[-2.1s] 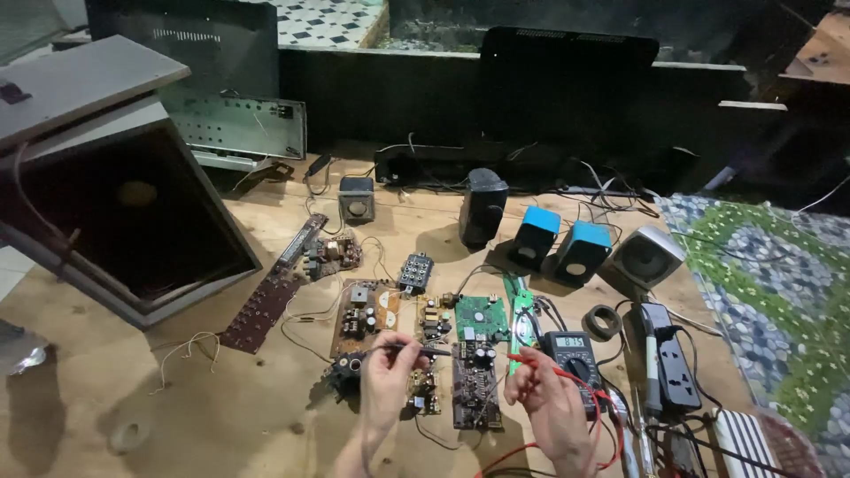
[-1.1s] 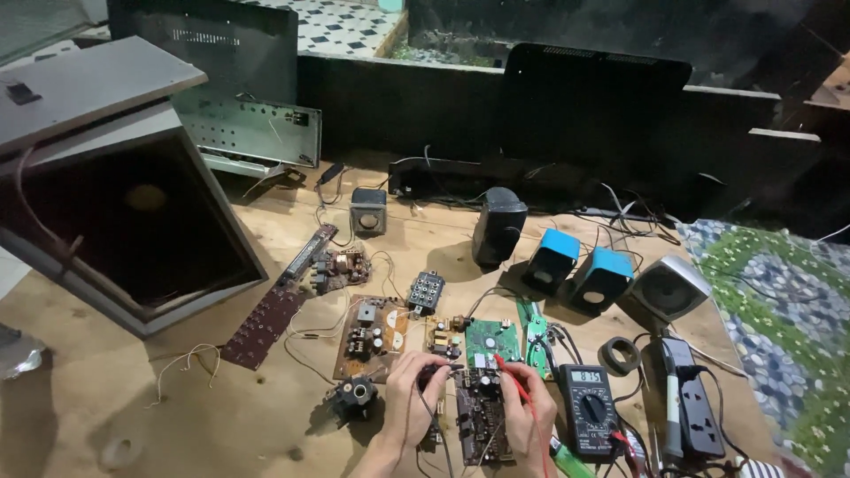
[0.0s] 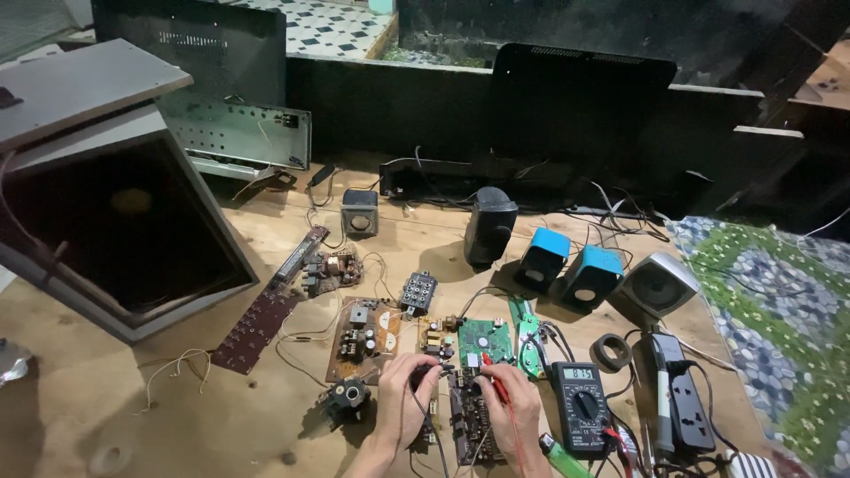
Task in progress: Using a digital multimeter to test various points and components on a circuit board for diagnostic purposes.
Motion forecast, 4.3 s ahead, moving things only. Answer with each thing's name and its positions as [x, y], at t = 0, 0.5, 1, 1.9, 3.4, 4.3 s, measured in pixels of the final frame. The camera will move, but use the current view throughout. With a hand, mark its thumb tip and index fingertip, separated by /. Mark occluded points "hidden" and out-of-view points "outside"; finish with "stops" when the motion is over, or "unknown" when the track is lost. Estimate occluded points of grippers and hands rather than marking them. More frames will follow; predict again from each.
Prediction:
red multimeter probe: [495, 378] [497, 380] [494, 383] [497, 386] [496, 416] [491, 416]
black multimeter probe: [425, 372] [425, 372] [425, 372] [426, 374] [415, 394] [430, 393]
left hand: [440, 369]/[440, 364] [441, 369]/[441, 365] [441, 369]/[441, 366] [442, 371]/[443, 368] [432, 392]/[433, 393] [435, 390]/[435, 393]
right hand: [480, 381]/[480, 369] [479, 378]/[481, 363] [478, 378]/[479, 367] [479, 378]/[480, 367] [499, 406]/[494, 416] [491, 408]/[485, 417]

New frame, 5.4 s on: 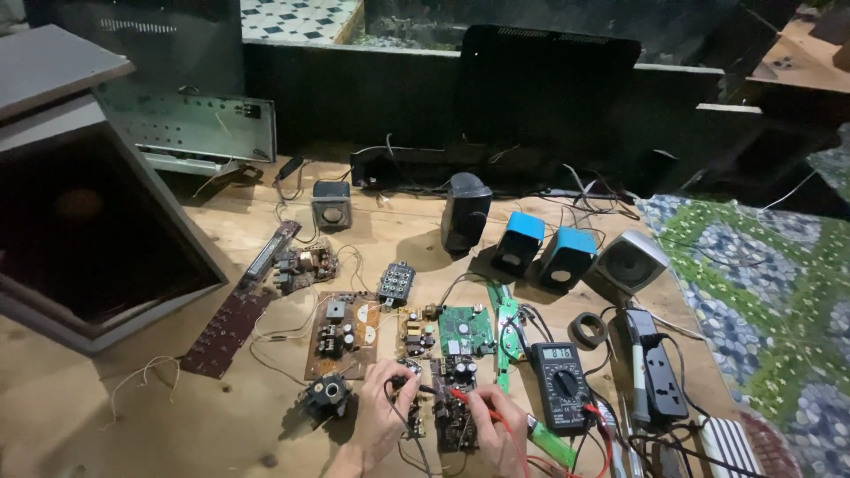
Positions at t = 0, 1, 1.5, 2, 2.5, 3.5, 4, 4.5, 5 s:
right hand: [474, 395]/[468, 405] [471, 400]/[467, 403] [469, 399]/[467, 407] [459, 405]/[458, 398] [469, 394]/[464, 398] stops

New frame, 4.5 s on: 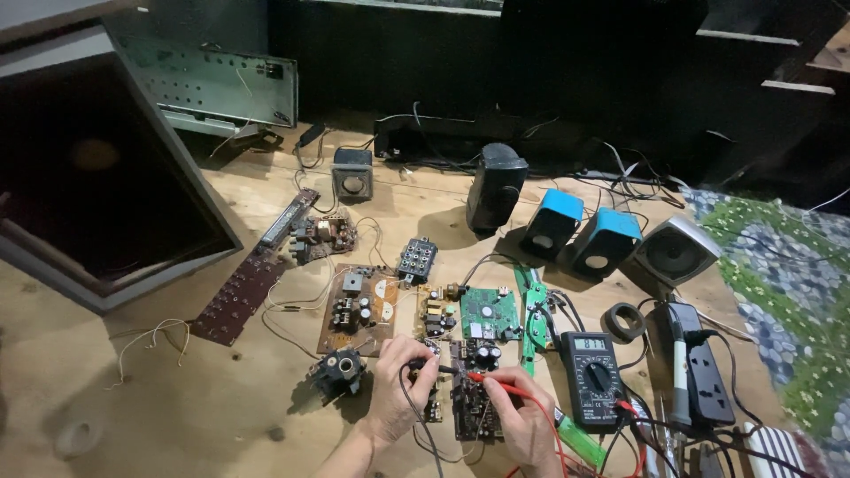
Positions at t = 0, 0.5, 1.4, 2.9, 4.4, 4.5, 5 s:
red multimeter probe: [495, 384] [495, 383] [494, 384] [495, 383] [473, 398] stops
black multimeter probe: [429, 365] [429, 366] [428, 367] [427, 366] [398, 392] stops
left hand: [436, 358]/[432, 366] [434, 359]/[430, 368] [434, 359]/[432, 367] [432, 359]/[430, 367] [414, 383]/[414, 382] stops
right hand: [489, 379]/[483, 381] [490, 378]/[484, 380] [490, 379]/[482, 382] [489, 380]/[483, 382] [466, 400]/[462, 388] stops

